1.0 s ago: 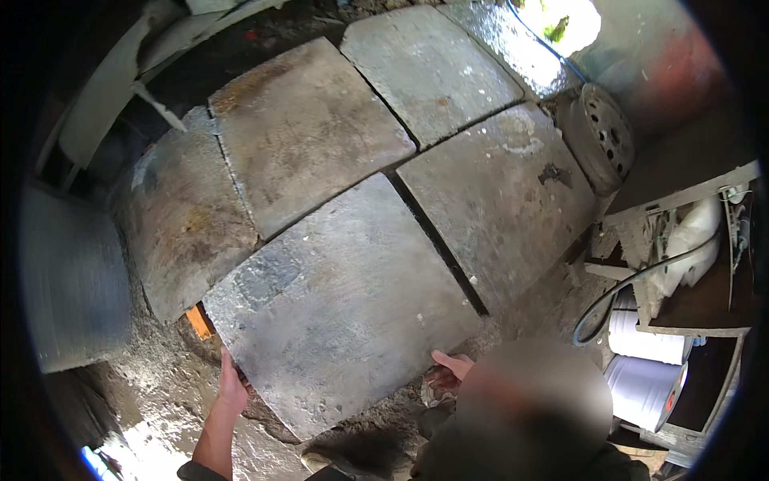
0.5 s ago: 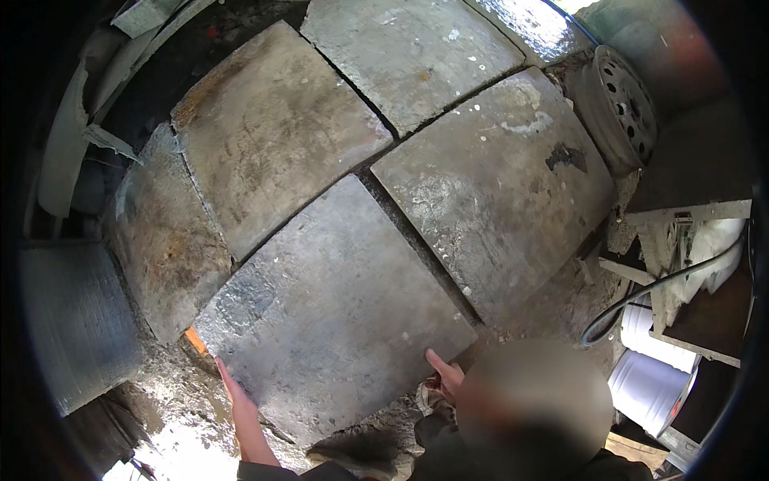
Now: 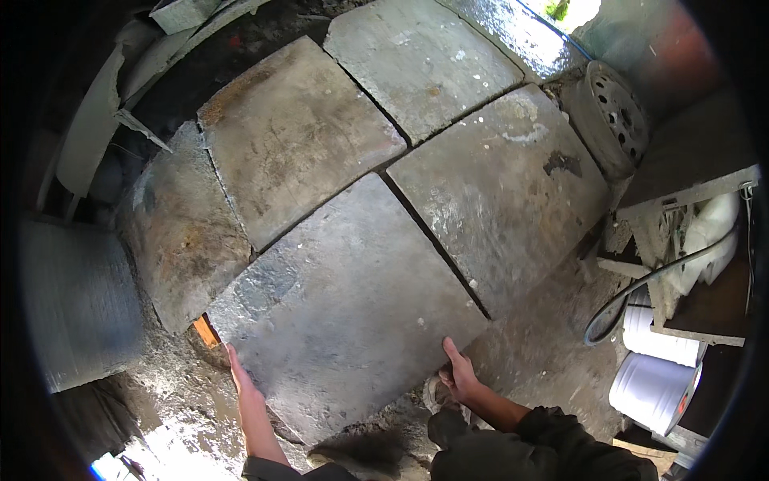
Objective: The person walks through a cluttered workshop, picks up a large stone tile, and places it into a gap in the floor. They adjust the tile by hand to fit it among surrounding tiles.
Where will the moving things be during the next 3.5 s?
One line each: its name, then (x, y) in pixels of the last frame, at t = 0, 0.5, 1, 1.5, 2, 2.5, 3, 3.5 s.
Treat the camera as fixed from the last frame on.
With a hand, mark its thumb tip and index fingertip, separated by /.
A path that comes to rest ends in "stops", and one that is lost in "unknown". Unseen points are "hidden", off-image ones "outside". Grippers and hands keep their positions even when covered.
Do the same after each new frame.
large gray stone tile: (344, 310) (347, 308) (327, 316) (327, 315) (327, 313) (334, 320) stops
left hand: (226, 346)/(237, 346) (235, 341)/(240, 348) (247, 349)/(260, 356) (256, 347)/(256, 357) (258, 347)/(252, 357) (253, 345)/(253, 357) (212, 471)/(214, 472) outside
right hand: (446, 339)/(440, 354) (431, 349)/(441, 354) (288, 315)/(273, 285) (302, 313)/(282, 285) (310, 312)/(289, 284) (298, 311)/(276, 283) (238, 431)/(231, 396) (108, 423)/(125, 401)

